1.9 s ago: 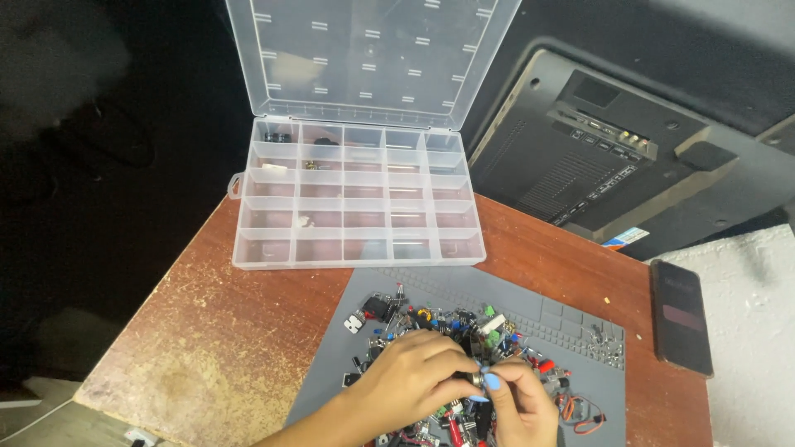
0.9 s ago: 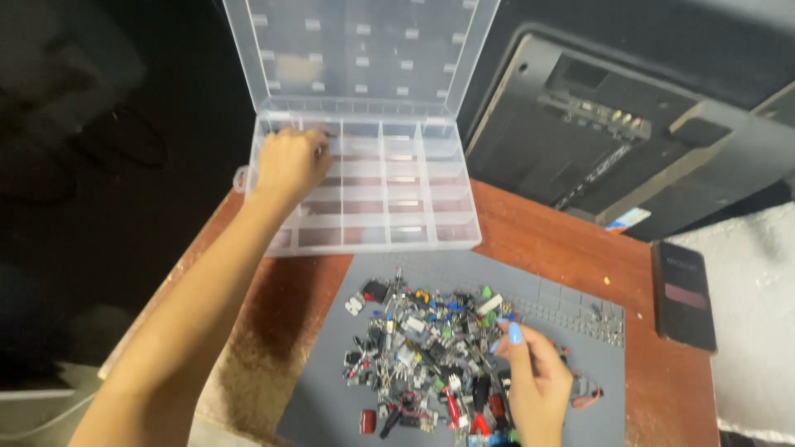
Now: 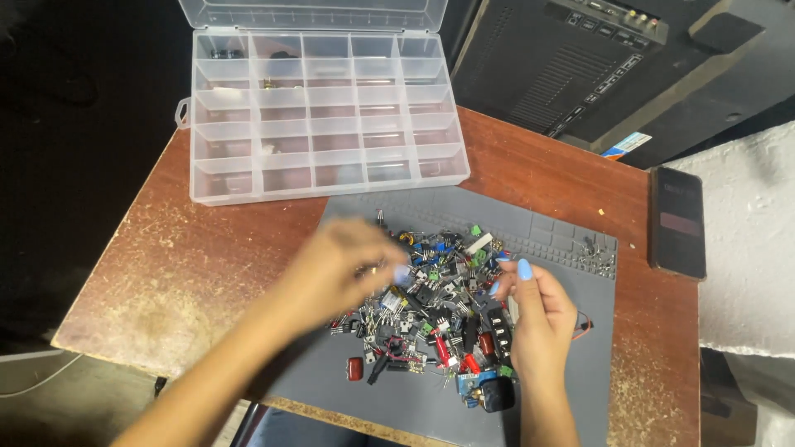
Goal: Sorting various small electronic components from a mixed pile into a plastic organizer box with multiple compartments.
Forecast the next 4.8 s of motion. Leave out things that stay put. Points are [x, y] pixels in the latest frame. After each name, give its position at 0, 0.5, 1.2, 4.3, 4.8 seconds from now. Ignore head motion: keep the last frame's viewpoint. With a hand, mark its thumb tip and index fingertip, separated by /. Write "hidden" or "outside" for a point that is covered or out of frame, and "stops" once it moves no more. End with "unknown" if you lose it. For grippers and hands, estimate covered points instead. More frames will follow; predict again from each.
left hand: [408, 276]/[405, 271] [373, 341]/[375, 329] [388, 379]/[386, 363] [371, 45]/[364, 45] [364, 68]/[357, 78]
right hand: [524, 268]/[503, 267] [513, 272]/[496, 271] [459, 345]/[456, 333] unknown

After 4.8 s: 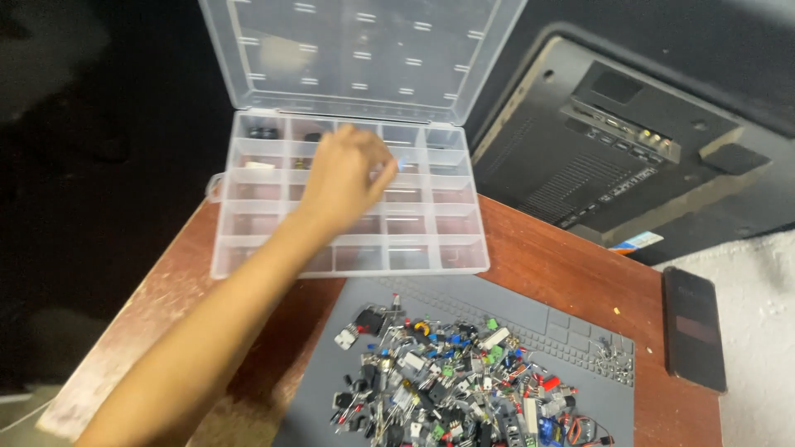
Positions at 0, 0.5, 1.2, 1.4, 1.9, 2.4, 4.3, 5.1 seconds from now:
small silver metal component: hidden hidden hidden hidden hidden outside [366, 160] [346, 163]
left hand: [394, 164]/[386, 171] [356, 397]/[360, 388] outside outside outside/[382, 436] outside unknown

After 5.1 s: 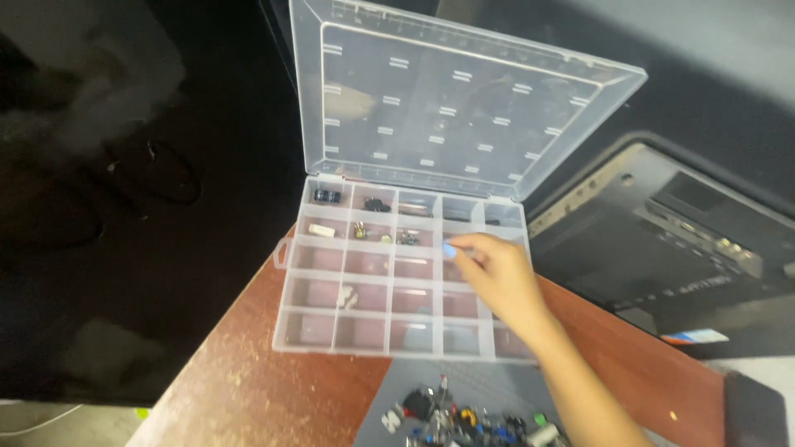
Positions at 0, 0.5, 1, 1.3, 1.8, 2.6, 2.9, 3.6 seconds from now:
right hand: [458, 256]/[449, 245] outside outside outside outside outside outside outside

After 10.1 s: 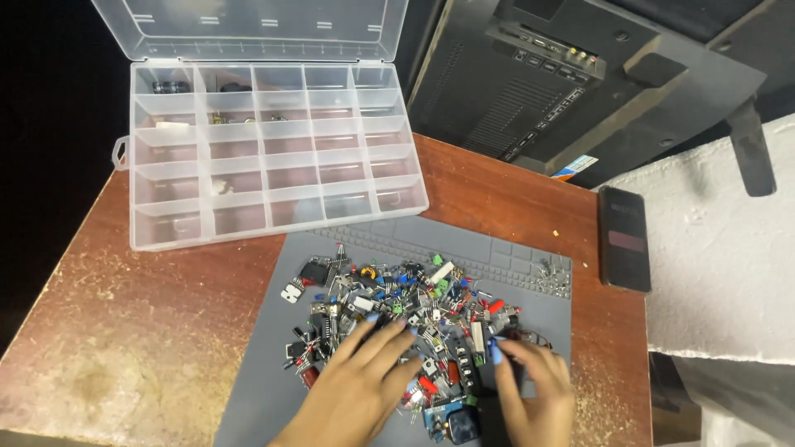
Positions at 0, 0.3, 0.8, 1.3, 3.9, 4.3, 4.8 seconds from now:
left hand: [407, 379]/[417, 360] [419, 378]/[418, 329] [397, 396]/[404, 349] [395, 393]/[390, 360] [314, 108]/[313, 103] [320, 110]/[326, 106] [307, 112]/[314, 111]
right hand: [500, 361]/[499, 341] [473, 364]/[479, 339] [459, 370]/[464, 352] [425, 376]/[436, 364] unknown

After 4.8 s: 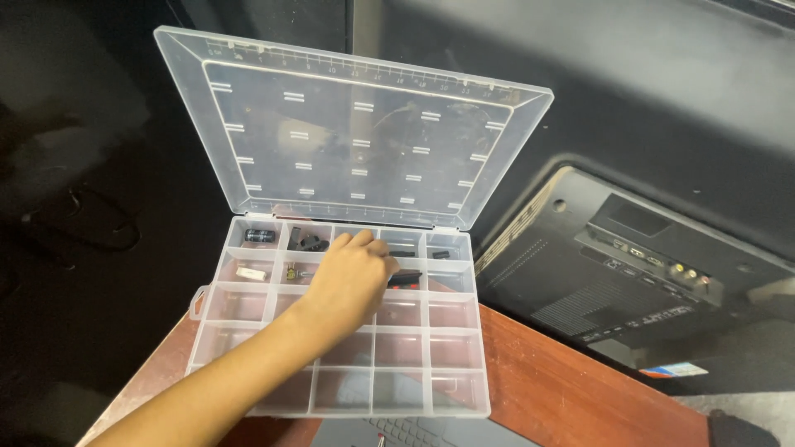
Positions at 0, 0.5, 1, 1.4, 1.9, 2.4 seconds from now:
left hand: [378, 277]/[385, 277] [357, 426]/[371, 413] outside outside outside outside

